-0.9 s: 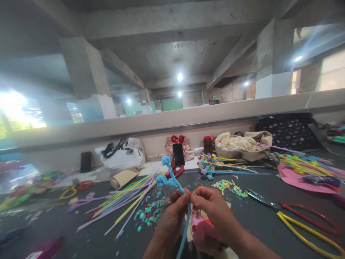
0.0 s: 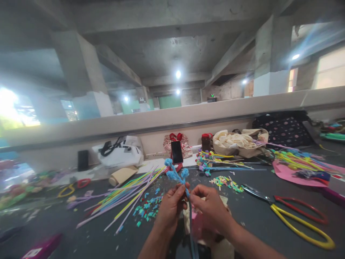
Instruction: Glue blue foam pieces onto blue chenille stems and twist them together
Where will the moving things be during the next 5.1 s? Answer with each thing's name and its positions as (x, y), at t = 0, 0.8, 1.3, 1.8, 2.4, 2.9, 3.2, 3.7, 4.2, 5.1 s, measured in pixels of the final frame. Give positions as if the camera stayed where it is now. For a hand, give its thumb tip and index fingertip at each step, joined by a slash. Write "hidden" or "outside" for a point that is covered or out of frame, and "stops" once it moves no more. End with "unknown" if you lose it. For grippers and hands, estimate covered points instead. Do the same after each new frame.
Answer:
blue chenille stem sprig with foam buds: (184, 186) (182, 189) (186, 187) (185, 187) (191, 191) (196, 195) (198, 195) (199, 193) (201, 195) (184, 187)
left hand: (186, 187)/(187, 187) (186, 186)/(187, 194) (190, 192)/(193, 191) (191, 192)/(190, 199) (196, 198)/(192, 206) (199, 205)/(194, 213) (197, 209)/(194, 217) (196, 209)/(195, 217) (202, 210)/(199, 218) (188, 189)/(189, 195)
right hand: (191, 196)/(193, 205) (190, 201)/(189, 209) (192, 194)/(193, 202) (193, 196)/(193, 203) (201, 183)/(200, 187) (204, 179)/(200, 180) (202, 180)/(201, 182) (203, 179)/(202, 183) (200, 186)/(197, 182) (192, 196)/(193, 201)

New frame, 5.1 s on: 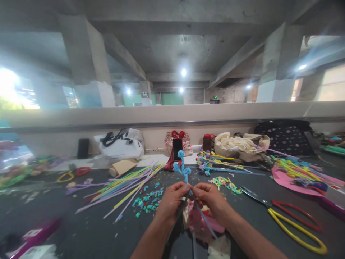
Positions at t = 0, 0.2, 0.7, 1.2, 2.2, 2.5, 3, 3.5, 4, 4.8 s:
left hand: (191, 185)/(191, 191) (193, 187)/(192, 193) (190, 186)/(195, 189) (193, 193)/(196, 194) (195, 192)/(194, 199) (194, 191)/(193, 200) (194, 190)/(193, 194) (192, 189)/(191, 189) (191, 187)/(189, 186) (189, 187)/(188, 186)
right hand: (194, 192)/(195, 197) (193, 192)/(194, 197) (193, 198)/(194, 199) (196, 200)/(198, 200) (196, 199)/(199, 202) (195, 199)/(197, 203) (196, 195)/(196, 199) stops

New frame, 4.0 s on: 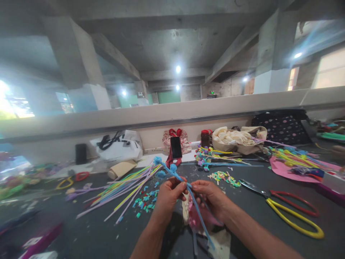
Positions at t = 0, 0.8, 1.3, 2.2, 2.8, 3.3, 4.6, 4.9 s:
blue chenille stem sprig with foam buds: (183, 181) (182, 182) (183, 182) (185, 183) (185, 184) (187, 181) (197, 210) (198, 212)
left hand: (188, 184)/(186, 183) (186, 184)/(185, 183) (187, 184)/(186, 184) (190, 186)/(189, 189) (192, 187)/(192, 188) (188, 184)/(190, 182) (204, 200)/(198, 203) (206, 200)/(200, 204)
right hand: (193, 189)/(193, 190) (193, 190)/(193, 194) (190, 193)/(192, 198) (194, 194)/(187, 190) (193, 183)/(193, 193) (192, 184)/(196, 191) (201, 193)/(200, 197) (200, 195)/(206, 198)

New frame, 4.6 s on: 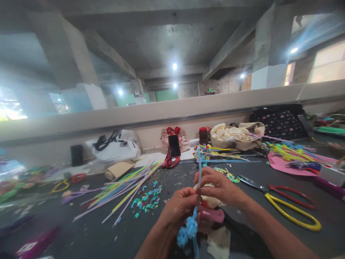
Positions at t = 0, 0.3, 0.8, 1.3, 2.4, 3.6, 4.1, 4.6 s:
blue chenille stem sprig with foam buds: (196, 209) (197, 211) (193, 204) (188, 205) (188, 197) (193, 208) (187, 200) (186, 204)
left hand: (202, 198)/(197, 202) (204, 199)/(199, 203) (198, 192)/(196, 197) (195, 194)/(193, 196) (193, 187)/(194, 189) (200, 193)/(198, 199) (192, 187)/(193, 193) (192, 191)/(193, 196)
right hand: (199, 192)/(199, 195) (199, 194)/(205, 196) (199, 185)/(196, 183) (196, 191)/(194, 192) (228, 171)/(224, 169) (198, 188)/(200, 190) (193, 183)/(193, 181) (195, 186)/(199, 196)

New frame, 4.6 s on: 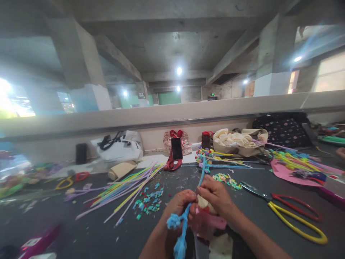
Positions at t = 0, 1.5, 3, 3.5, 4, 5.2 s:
blue chenille stem sprig with foam buds: (189, 207) (192, 207) (189, 210) (193, 216) (185, 206) (189, 211)
left hand: (195, 195)/(196, 200) (195, 194)/(199, 204) (196, 196)/(201, 203) (204, 198)/(200, 206) (191, 189)/(195, 197) (198, 195)/(202, 203)
right hand: (198, 190)/(202, 201) (202, 195)/(200, 193) (201, 192)/(197, 189) (200, 193)/(205, 200) (203, 185)/(205, 187) (201, 190)/(200, 192)

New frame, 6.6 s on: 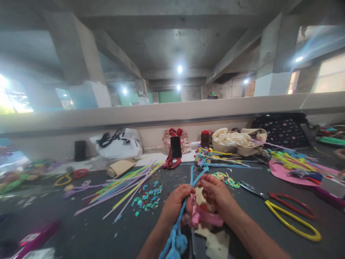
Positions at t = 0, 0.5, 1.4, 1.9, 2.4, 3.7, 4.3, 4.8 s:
blue chenille stem sprig with foam buds: (184, 206) (186, 207) (182, 208) (185, 214) (189, 215) (181, 211) (181, 215) (177, 211)
left hand: (191, 188)/(194, 194) (193, 191)/(198, 197) (191, 190)/(194, 199) (197, 193)/(196, 200) (199, 191)/(200, 201) (193, 189)/(196, 200) (195, 190)/(196, 199) (192, 190)/(194, 196)
right hand: (201, 181)/(202, 179) (197, 189)/(196, 188) (198, 190)/(197, 182) (196, 189)/(196, 184) (198, 188)/(197, 179) (197, 191)/(196, 189) (196, 189)/(200, 194) (197, 191)/(193, 184)

